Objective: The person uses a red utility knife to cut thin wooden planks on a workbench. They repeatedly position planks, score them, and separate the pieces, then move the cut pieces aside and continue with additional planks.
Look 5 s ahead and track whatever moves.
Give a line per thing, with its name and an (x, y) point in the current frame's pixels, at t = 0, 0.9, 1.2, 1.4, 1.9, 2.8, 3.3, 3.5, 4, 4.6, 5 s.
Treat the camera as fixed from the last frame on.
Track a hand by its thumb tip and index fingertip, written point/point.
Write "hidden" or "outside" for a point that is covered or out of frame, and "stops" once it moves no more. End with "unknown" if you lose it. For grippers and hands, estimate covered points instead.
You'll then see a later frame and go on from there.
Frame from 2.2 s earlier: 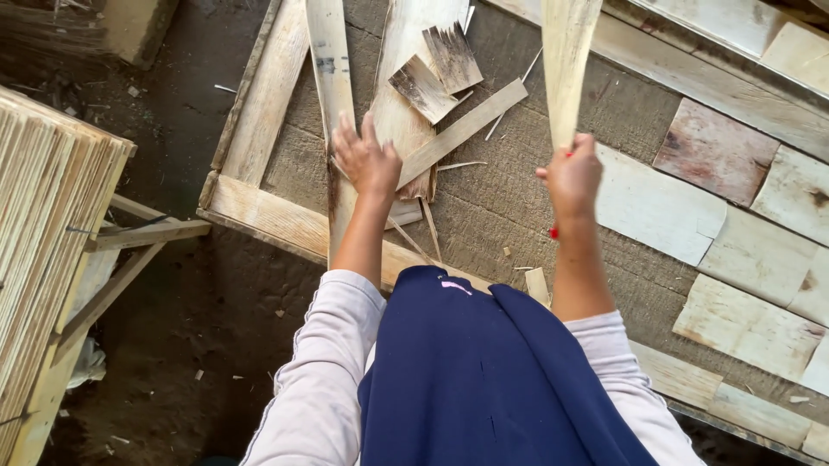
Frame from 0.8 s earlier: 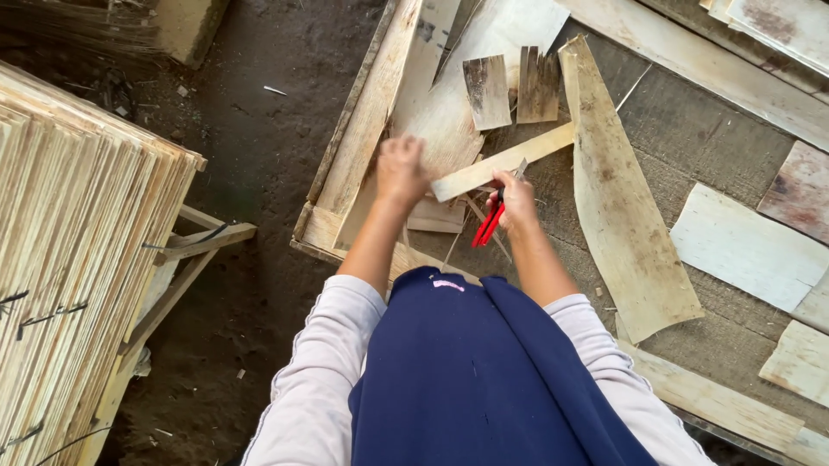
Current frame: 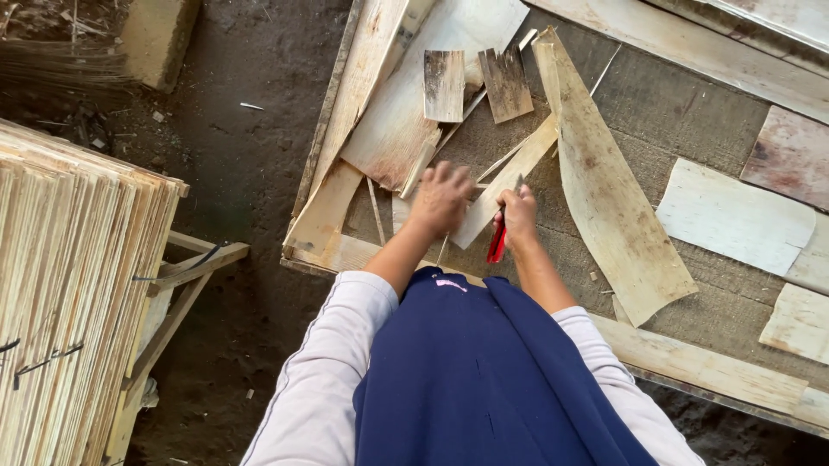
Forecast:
red utility knife: (501, 227) (536, 251) (590, 263) (618, 279) (612, 251) (691, 287) (681, 310) (691, 263) (623, 269) (603, 280) (620, 290)
wide pale veneer sheet: (605, 188) (605, 188) (605, 188) (601, 187) (551, 152) (487, 207) (533, 209) (546, 222) (581, 242) (567, 249) (589, 257)
narrow straight wooden guide strip: (508, 179) (518, 165) (625, 174) (653, 199) (622, 189) (604, 200) stops
left hand: (460, 204)/(469, 190) (490, 165)/(498, 174) (563, 186)/(544, 183) (569, 180)/(564, 182) (518, 170)/(512, 172) (454, 184)/(464, 175) (421, 182)/(450, 173) (475, 195)/(470, 196) (494, 216)/(498, 217) (566, 199)/(552, 199) (587, 211)/(563, 212)
right hand: (498, 199)/(504, 193) (521, 230)/(519, 215) (591, 234)/(594, 231) (622, 252)/(624, 251) (601, 246)/(602, 248) (725, 265)/(659, 246) (660, 273)/(677, 274) (665, 265)/(690, 256) (581, 252)/(600, 245) (564, 257)/(574, 254) (566, 267)/(585, 263)

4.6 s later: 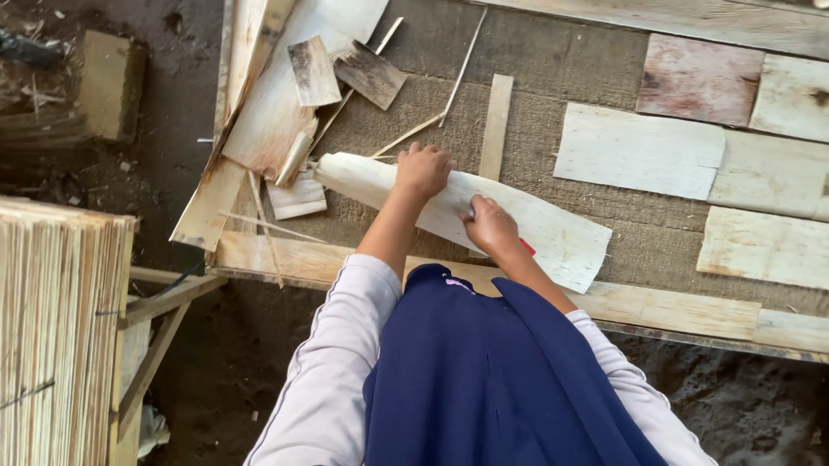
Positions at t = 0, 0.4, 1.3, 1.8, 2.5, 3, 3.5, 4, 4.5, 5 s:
red utility knife: (503, 236) (509, 240) (495, 242) (494, 210) (516, 180) (501, 142) (555, 67) (486, 194) (498, 210) (509, 227)
wide pale veneer sheet: (473, 214) (489, 215) (483, 220) (483, 218) (484, 219) (484, 222) (482, 213) (481, 208) stops
narrow straight wooden guide strip: (491, 158) (491, 158) (491, 158) (491, 158) (493, 150) (486, 155) (526, 72) (472, 185) (463, 191) (459, 194)
left hand: (453, 164)/(445, 168) (470, 171)/(458, 178) (450, 205)/(447, 188) (446, 199)/(447, 183) (449, 205)/(448, 193) (450, 208)/(447, 192) (442, 197)/(451, 185) (449, 197)/(447, 186) (444, 221)/(445, 188) (441, 225)/(452, 188)
right hand: (462, 220)/(472, 215) (455, 227)/(474, 221) (465, 230)/(469, 219) (468, 213)/(483, 204) (475, 168)/(507, 146) (491, 154)/(494, 150) (539, 51)/(544, 51) (468, 198)/(484, 173) (449, 229)/(470, 186) (450, 226)/(466, 186)

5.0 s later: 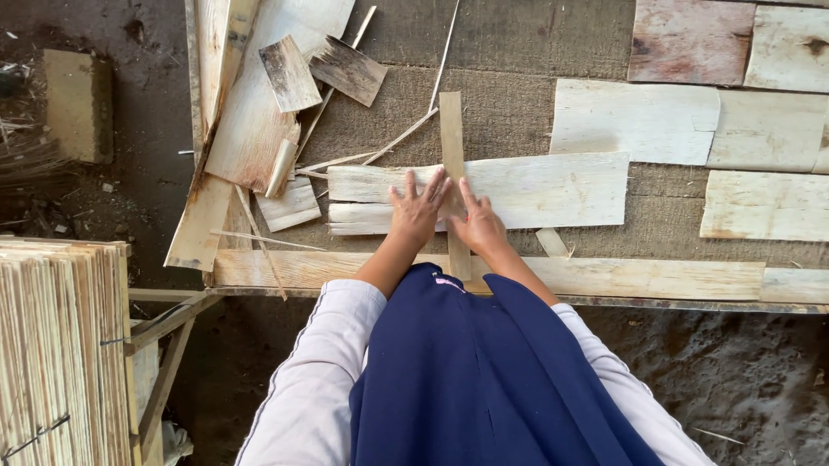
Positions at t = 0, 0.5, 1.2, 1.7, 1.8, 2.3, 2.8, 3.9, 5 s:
red utility knife: (510, 216) (523, 231) (521, 251) (511, 248) (497, 215) (480, 220) (478, 220) (478, 230) hidden
left hand: (440, 220)/(448, 182) (456, 227)/(453, 180) (447, 228)/(453, 183) (445, 228)/(450, 183) (444, 229)/(449, 183) (444, 231)/(449, 184) (444, 228)/(452, 181) stops
right hand: (450, 222)/(462, 179) (473, 212)/(470, 176) (463, 233)/(466, 199) (473, 221)/(474, 203) (491, 215)/(489, 204) (461, 222)/(475, 218) (460, 218)/(472, 213) (460, 182)/(467, 181) (464, 249)/(469, 247)

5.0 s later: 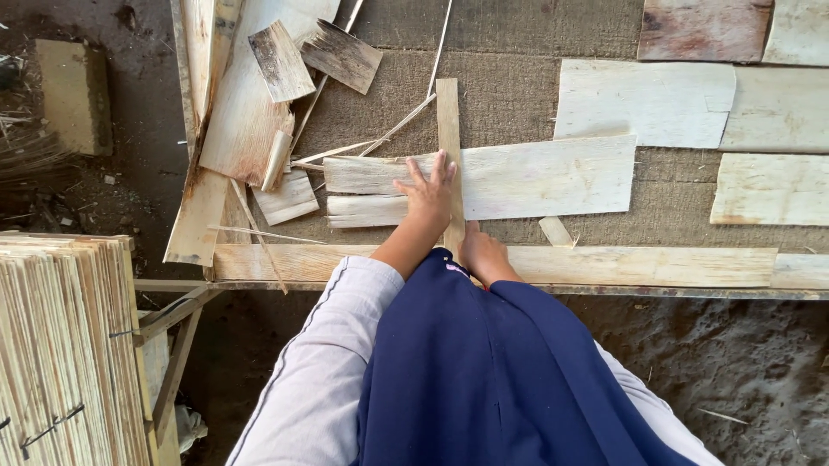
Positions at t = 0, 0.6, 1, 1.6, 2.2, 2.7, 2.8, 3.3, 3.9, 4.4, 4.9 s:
red utility knife: hidden (479, 212) (477, 212) (482, 270) (481, 212) (478, 211) (479, 221) (478, 217) (476, 211) (479, 221) (482, 244)
left hand: (438, 215)/(453, 168) (434, 210)/(451, 169) (436, 202)/(452, 168) (436, 195)/(452, 167) (429, 207)/(451, 167) (433, 200)/(451, 169) (436, 194)/(452, 169) (436, 196)/(452, 167) (434, 202)/(451, 169) (436, 195)/(452, 169) (427, 203)/(449, 169)
right hand: (464, 241)/(470, 237) (462, 166)/(471, 163) (453, 165)/(468, 166) (467, 233)/(470, 229) (457, 165)/(472, 166) (452, 165)/(468, 166) (457, 175)/(468, 178) (464, 241)/(471, 238) (451, 165)/(466, 162) (458, 183)/(469, 182) (467, 206)/(475, 204)

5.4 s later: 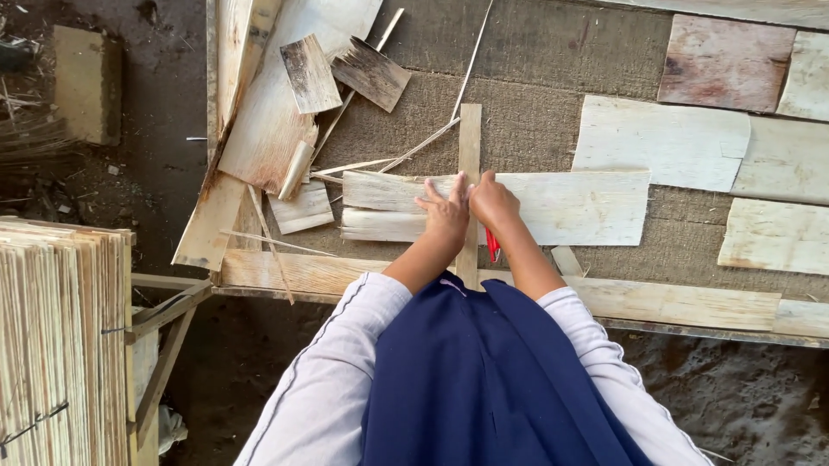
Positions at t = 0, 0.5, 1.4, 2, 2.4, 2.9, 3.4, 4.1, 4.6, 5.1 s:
red utility knife: (490, 230) (496, 248) (501, 191) (464, 209) (480, 232) (501, 185) (534, 181) (606, 173) (531, 248) (555, 226)
wide pale veneer sheet: (495, 207) (495, 207) (495, 207) (496, 211) (562, 218) (564, 215) (578, 216) (534, 150) (451, 197) (456, 206)
split-ended veneer offcut: hidden hidden hidden hidden (416, 169) (360, 125) stops
narrow straight wooden guide strip: (469, 195) (469, 195) (469, 195) (469, 195) (469, 195) (469, 195) (466, 192) (430, 115) (360, 135) (360, 135)
left hand: (447, 220)/(468, 189) (450, 224)/(471, 191) (450, 221)/(455, 182) (444, 234)/(435, 260) (428, 219)/(422, 212) (430, 197)/(438, 182) (472, 233)/(452, 209) (431, 182)/(420, 166) (475, 230)/(470, 190) (469, 229)/(463, 189)
right hand: (469, 185)/(484, 185) (480, 200)/(487, 204) (490, 198)/(498, 188) (454, 219)/(465, 203) (460, 213)/(471, 198) (505, 199)/(505, 181) (516, 196)/(522, 187) (594, 134)/(616, 123) (528, 220)/(540, 220) (537, 202)/(547, 200)

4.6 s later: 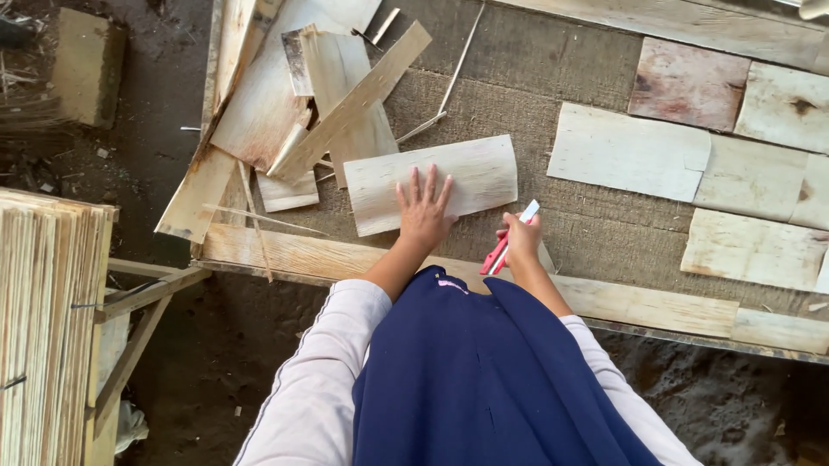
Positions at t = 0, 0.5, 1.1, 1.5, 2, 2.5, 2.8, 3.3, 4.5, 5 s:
red utility knife: (508, 241) (531, 219) (516, 215) (473, 192) (461, 188) (484, 215) (499, 232) (498, 185) (557, 236) (554, 226)
wide pale veneer sheet: (433, 184) (437, 192) (452, 199) (453, 197) (453, 197) (453, 197) (453, 197) (453, 197) (452, 198) (469, 198)
left hand: (454, 218)/(451, 178) (448, 216)/(445, 177) (461, 228)/(453, 185) (461, 228)/(451, 182) (461, 226)/(445, 181) (467, 232)/(446, 181) (471, 232)/(447, 182) (488, 218)/(458, 174) (468, 200)/(449, 173) (391, 194)/(384, 190)
right hand: (505, 213)/(517, 214) (514, 195)/(524, 194) (504, 192)/(509, 192) (470, 196)/(474, 196) (462, 188)/(464, 191) (492, 225)/(491, 227) (510, 244)/(507, 247) (498, 191)/(502, 189) (535, 217)/(547, 215) (536, 202)/(547, 198)

